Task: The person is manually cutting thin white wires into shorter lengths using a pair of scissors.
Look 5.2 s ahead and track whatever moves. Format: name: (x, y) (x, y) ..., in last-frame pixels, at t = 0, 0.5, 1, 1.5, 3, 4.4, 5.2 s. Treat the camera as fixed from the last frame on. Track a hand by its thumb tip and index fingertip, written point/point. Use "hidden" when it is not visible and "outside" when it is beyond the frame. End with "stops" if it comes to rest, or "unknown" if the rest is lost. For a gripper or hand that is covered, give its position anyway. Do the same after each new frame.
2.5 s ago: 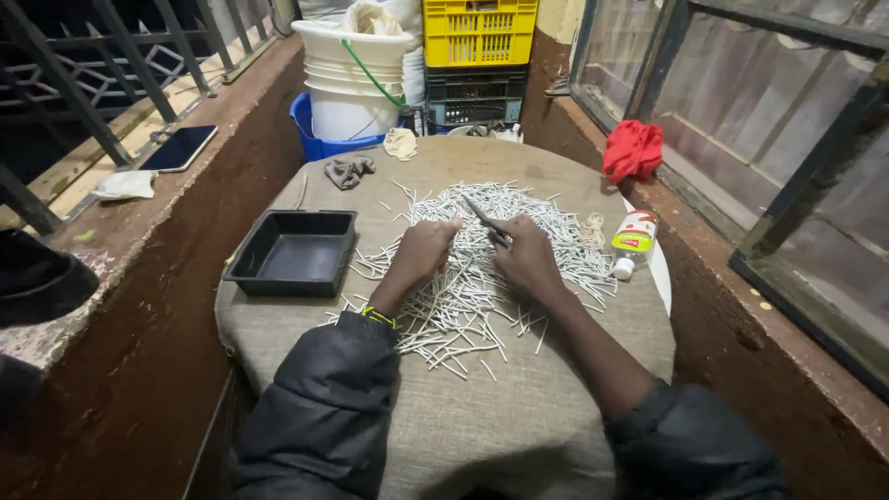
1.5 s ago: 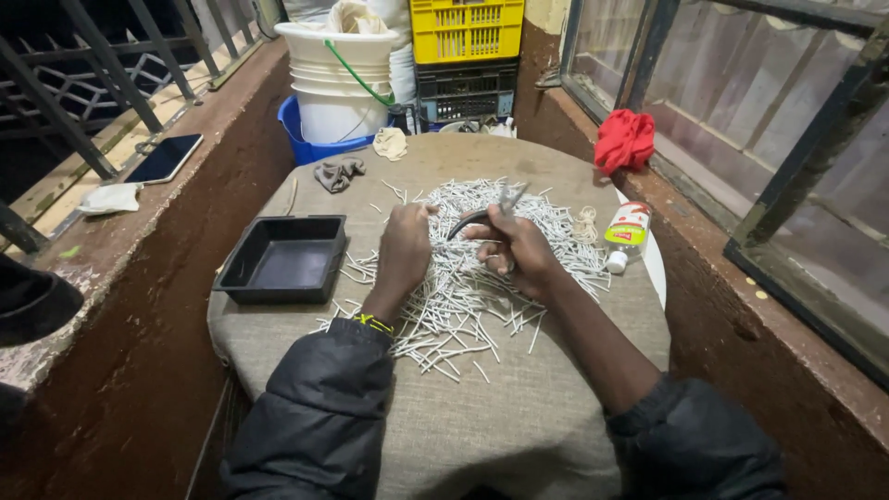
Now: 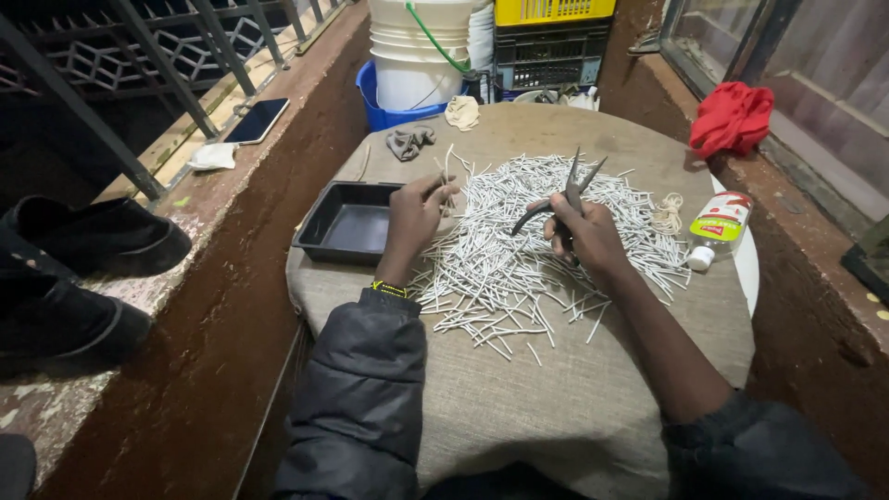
dark metal needle-nose pliers: (569, 199) (565, 201) (557, 206) (553, 209) (541, 211) (546, 211) (541, 204)
thin white wire piece: (447, 169) (444, 187) (452, 210) (444, 200) (528, 208) (525, 203) (518, 204)
left hand: (452, 188)/(452, 179) (460, 185)/(457, 176) (467, 222)/(462, 206) (453, 189)/(449, 185) (541, 206)/(528, 202) (525, 199)/(515, 199) (515, 203)/(507, 225)
right hand: (554, 194)/(537, 211) (551, 198)/(535, 219) (540, 203)/(530, 230) (537, 207)/(527, 229) (533, 225)/(536, 247) (540, 235)/(531, 219) (566, 221)/(554, 213)

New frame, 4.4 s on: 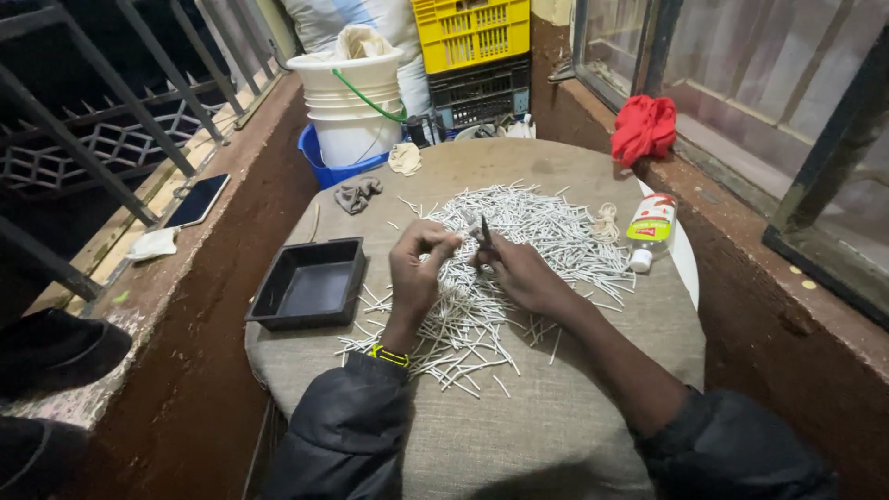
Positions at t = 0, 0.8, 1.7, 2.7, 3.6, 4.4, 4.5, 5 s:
dark metal needle-nose pliers: (488, 243) (482, 237) (483, 252) (505, 224) (497, 232) (502, 216) stops
thin white wire piece: (463, 240) (460, 241) (461, 257) (443, 243) hidden hidden hidden hidden
left hand: (462, 237)/(452, 239) (456, 242)/(453, 263) (454, 240)/(464, 253) (438, 238)/(445, 247) (353, 327)/(366, 301) (366, 316)/(365, 307) (357, 317)/(361, 306) (373, 343)/(377, 334)
right hand: (487, 267)/(475, 253) (508, 249)/(496, 244) (470, 268)/(466, 270) (514, 239)/(502, 212) (493, 244)/(487, 229) (506, 227)/(498, 224) (507, 240)/(502, 226) (506, 236)/(486, 223)

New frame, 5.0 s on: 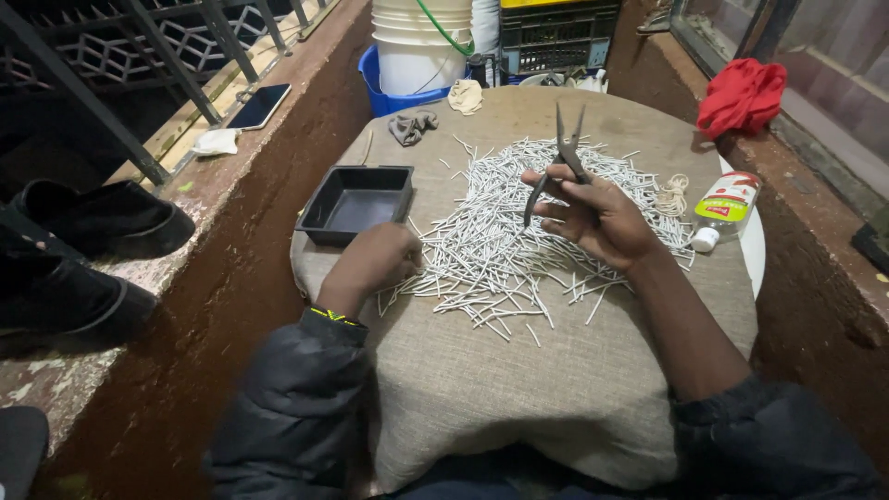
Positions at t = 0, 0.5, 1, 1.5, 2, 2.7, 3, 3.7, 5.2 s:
dark metal needle-nose pliers: (567, 158) (568, 163) (565, 162) (555, 172) (568, 165) (564, 168) (565, 168) (541, 189) (557, 194)
thin white wire piece: hidden hidden hidden hidden (466, 150) (468, 156) (475, 151) (483, 152) (523, 159)
left hand: (411, 272)/(416, 264) (424, 240)/(422, 228) (471, 172)/(486, 189) (494, 216)/(486, 192) (472, 155)/(483, 152) (492, 164)/(489, 157) (486, 154)/(488, 157) (494, 160)/(481, 142) (524, 156)/(530, 159)
right hand: (567, 186)/(549, 168) (577, 180)/(567, 174) (570, 180)/(557, 174) (564, 190)/(553, 188) (575, 182)/(564, 178) (571, 184)/(560, 181) (572, 184)/(560, 181) (548, 202)/(534, 206) (521, 213)/(538, 228)

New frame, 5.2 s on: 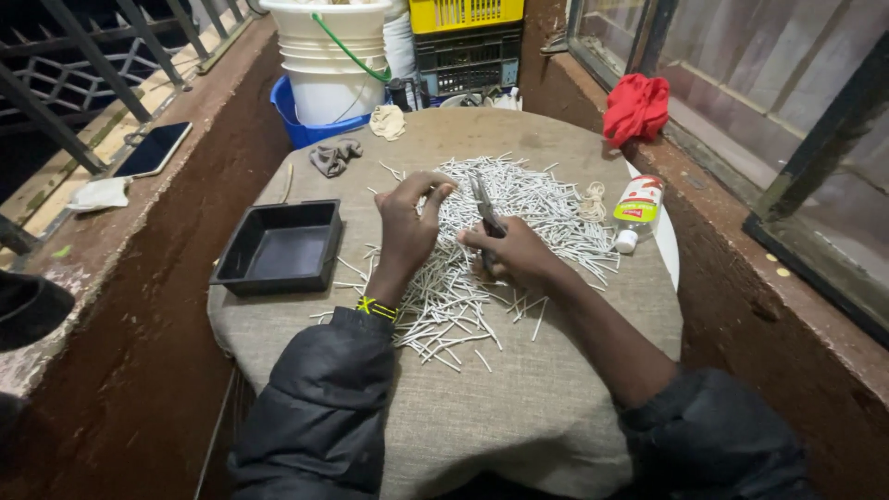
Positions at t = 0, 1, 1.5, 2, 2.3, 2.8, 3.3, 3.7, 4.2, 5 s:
dark metal needle-nose pliers: (489, 218) (475, 197) (477, 208) (478, 210) (476, 210) (476, 203) (474, 216) stops
thin white wire piece: (450, 187) (465, 203) (466, 211) (468, 213) (467, 214) (465, 209) (462, 221) stops
left hand: (451, 184)/(457, 187) (464, 199)/(458, 217) (461, 200)/(459, 229) (464, 202)/(463, 228) (460, 206)/(460, 236) (461, 202)/(460, 233) (465, 210)/(461, 238) stops
right hand: (456, 241)/(475, 253) (467, 208)/(483, 233) (476, 220)/(490, 231) (473, 219)/(486, 240) (475, 229)/(479, 238) (489, 219)/(490, 217) (462, 229)/(470, 249) (473, 233)/(487, 240) (484, 243)/(482, 242) (485, 231)/(477, 202)

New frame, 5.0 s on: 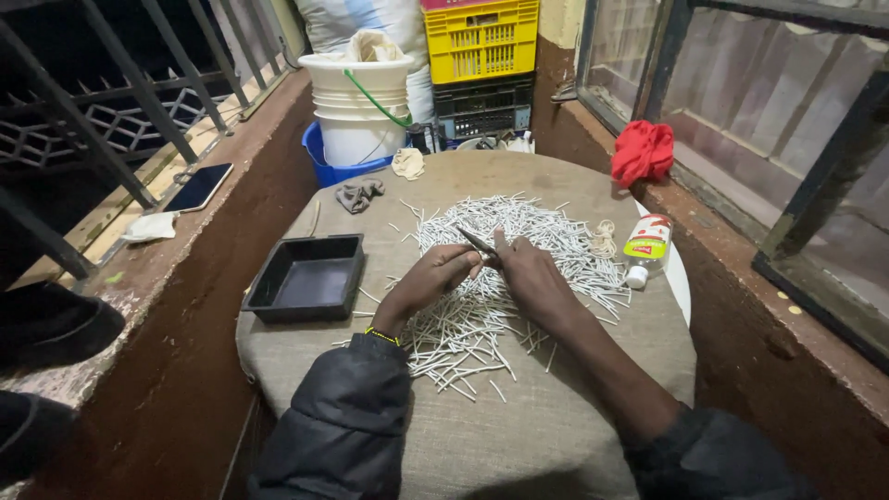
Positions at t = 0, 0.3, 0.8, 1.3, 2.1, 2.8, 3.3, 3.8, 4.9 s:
dark metal needle-nose pliers: (486, 250) (485, 254) (484, 259) (488, 252) (495, 251) (517, 243) (509, 248) (512, 249) (523, 234)
left hand: (481, 250)/(475, 274) (476, 252)/(474, 277) (467, 249)/(468, 271) (459, 249)/(462, 274) (463, 241)/(474, 255) (412, 253)/(418, 239) (426, 259)/(426, 244) (397, 227)/(406, 217) (454, 319)/(448, 256)
right hand: (499, 268)/(492, 240) (496, 270)/(489, 263) (482, 273)/(469, 271) (494, 278)/(469, 262) (475, 262)/(470, 282) (499, 257)/(511, 260) (498, 258)/(507, 244) (506, 255)/(514, 249) (520, 232)/(526, 231)

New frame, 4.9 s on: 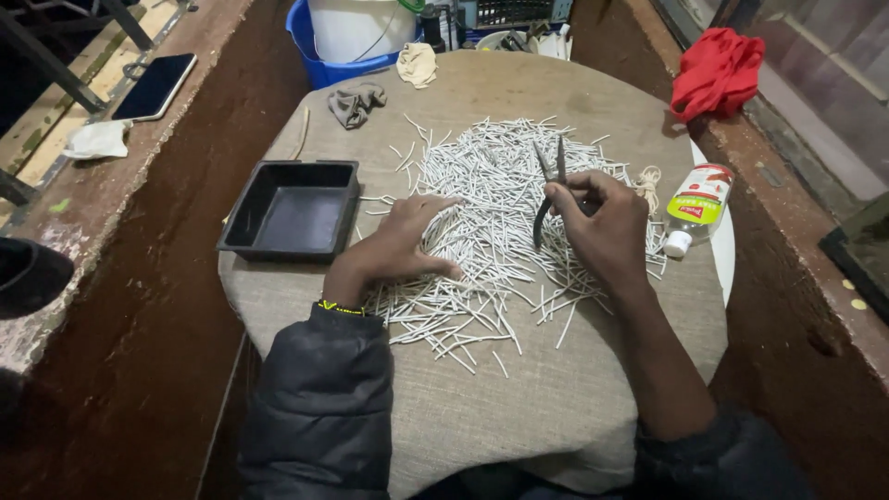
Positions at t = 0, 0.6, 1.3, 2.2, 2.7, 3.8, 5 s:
dark metal needle-nose pliers: (554, 187) (549, 190) (554, 186) (523, 207) (522, 214) (525, 209) (516, 197)
thin white wire piece: hidden (414, 182) (404, 172) (506, 195) (506, 210) (503, 207) (481, 206)
left hand: (460, 279)/(459, 201) (428, 190)/(413, 161) (400, 168)/(404, 142) (498, 204)/(487, 191) (502, 216)/(508, 206) (498, 209)/(499, 205) (476, 187)/(488, 198)
right hand: (550, 185)/(558, 184) (545, 190)/(556, 184) (551, 186)/(557, 180) (515, 210)/(527, 203) (513, 218)/(531, 217) (505, 219)/(509, 215) (482, 213)/(498, 243)

